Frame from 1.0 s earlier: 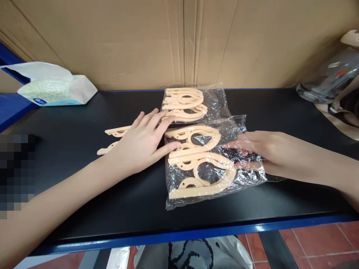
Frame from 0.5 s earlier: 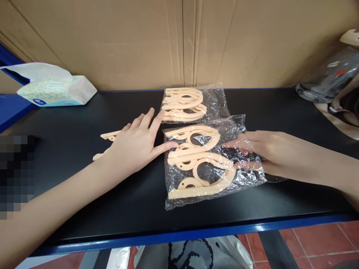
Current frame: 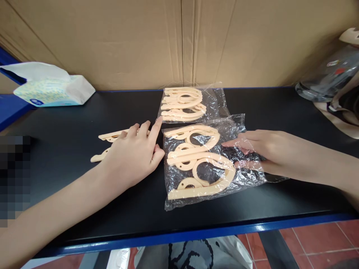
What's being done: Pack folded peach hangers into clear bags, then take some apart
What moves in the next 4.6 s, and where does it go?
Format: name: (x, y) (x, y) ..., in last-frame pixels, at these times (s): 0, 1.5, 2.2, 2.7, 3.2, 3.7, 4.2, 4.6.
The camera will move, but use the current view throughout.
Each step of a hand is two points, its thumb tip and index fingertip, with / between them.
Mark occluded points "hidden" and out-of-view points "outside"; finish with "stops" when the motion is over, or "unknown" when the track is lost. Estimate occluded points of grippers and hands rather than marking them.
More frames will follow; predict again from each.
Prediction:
folded peach hanger: (123, 142) (141, 125) (209, 168) (218, 151) (219, 153) (220, 151) (229, 158) (273, 129)
left hand: (156, 141)/(157, 119) (157, 132)/(150, 91) (209, 190)/(214, 155) (197, 168)/(193, 122) (197, 173)/(194, 124) (196, 167)/(192, 129) (208, 184)/(206, 130) (191, 175)/(198, 135)
right hand: (237, 165)/(222, 148) (242, 144)/(241, 145) (227, 170)/(236, 176) (245, 151)/(246, 159) unknown

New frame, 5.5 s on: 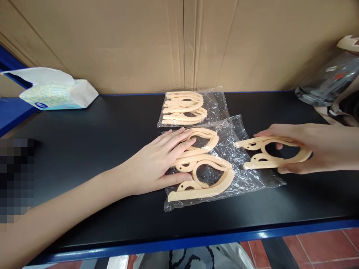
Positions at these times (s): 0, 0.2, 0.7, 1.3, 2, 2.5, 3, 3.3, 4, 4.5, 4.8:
folded peach hanger: (274, 152) (258, 157) (259, 160) (236, 153) (223, 153) (222, 157) (220, 157) (209, 156) (206, 155) stops
right hand: (274, 161)/(255, 141) (261, 165)/(240, 143) (269, 167)/(239, 145) (241, 170)/(223, 137) (238, 172)/(218, 141) (238, 176)/(217, 142) (242, 171)/(221, 144) (233, 172)/(213, 140) (236, 169)/(214, 137) (236, 180)/(215, 142) (237, 177)/(215, 142)

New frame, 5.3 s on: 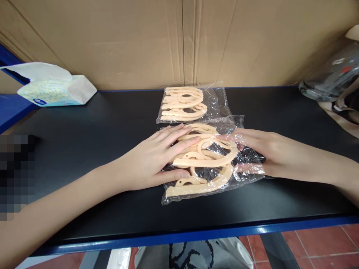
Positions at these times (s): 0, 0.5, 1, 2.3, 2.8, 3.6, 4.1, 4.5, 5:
right hand: (237, 170)/(214, 139) (241, 165)/(227, 154) (243, 162)/(228, 155) (241, 163)/(225, 152) (240, 163)/(225, 152) (243, 163)/(228, 154) (244, 161)/(219, 142) (243, 163)/(230, 154) (243, 163)/(230, 153)

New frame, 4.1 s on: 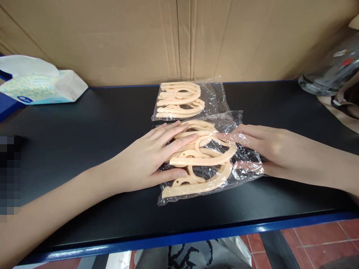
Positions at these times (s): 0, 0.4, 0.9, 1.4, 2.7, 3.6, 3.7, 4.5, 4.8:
right hand: (243, 159)/(217, 140) (242, 161)/(229, 152) (242, 161)/(229, 151) (243, 164)/(222, 145) (243, 163)/(218, 134) (244, 162)/(217, 136) (246, 162)/(217, 135) (242, 167)/(225, 146) (243, 167)/(223, 145)

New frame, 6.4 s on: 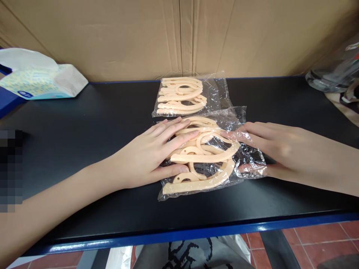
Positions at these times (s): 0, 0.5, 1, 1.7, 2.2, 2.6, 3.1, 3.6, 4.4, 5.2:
right hand: (241, 165)/(218, 133) (244, 165)/(220, 134) (247, 165)/(223, 125) (248, 165)/(222, 130) (248, 165)/(221, 131) (245, 166)/(219, 133) (247, 166)/(221, 130) (250, 167)/(220, 134) (247, 164)/(219, 133) (240, 159)/(218, 129)

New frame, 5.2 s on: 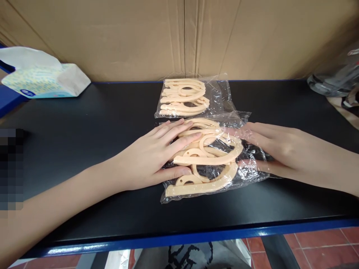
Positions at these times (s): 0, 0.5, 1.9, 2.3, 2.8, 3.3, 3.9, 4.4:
folded peach hanger: (208, 149) (205, 149) (198, 150) (201, 149) (202, 157) (199, 163) (196, 159) (198, 159)
clear plastic bag of peach hangers: (213, 157) (212, 158) (212, 162) (213, 161) (213, 164) (214, 164) (212, 164) (218, 159)
left hand: (193, 174)/(201, 135) (191, 170)/(201, 136) (192, 180)/(197, 127) (190, 171)/(189, 121) (168, 196)/(193, 128) (172, 199)/(193, 130) (173, 201)/(195, 130) (182, 221)/(208, 137)
right hand: (244, 162)/(222, 131) (241, 160)/(215, 147) (227, 159)/(221, 150) (229, 159)/(226, 150) (230, 167)/(230, 157) (226, 173)/(223, 159) (216, 178)/(213, 151) (254, 123)/(260, 121)

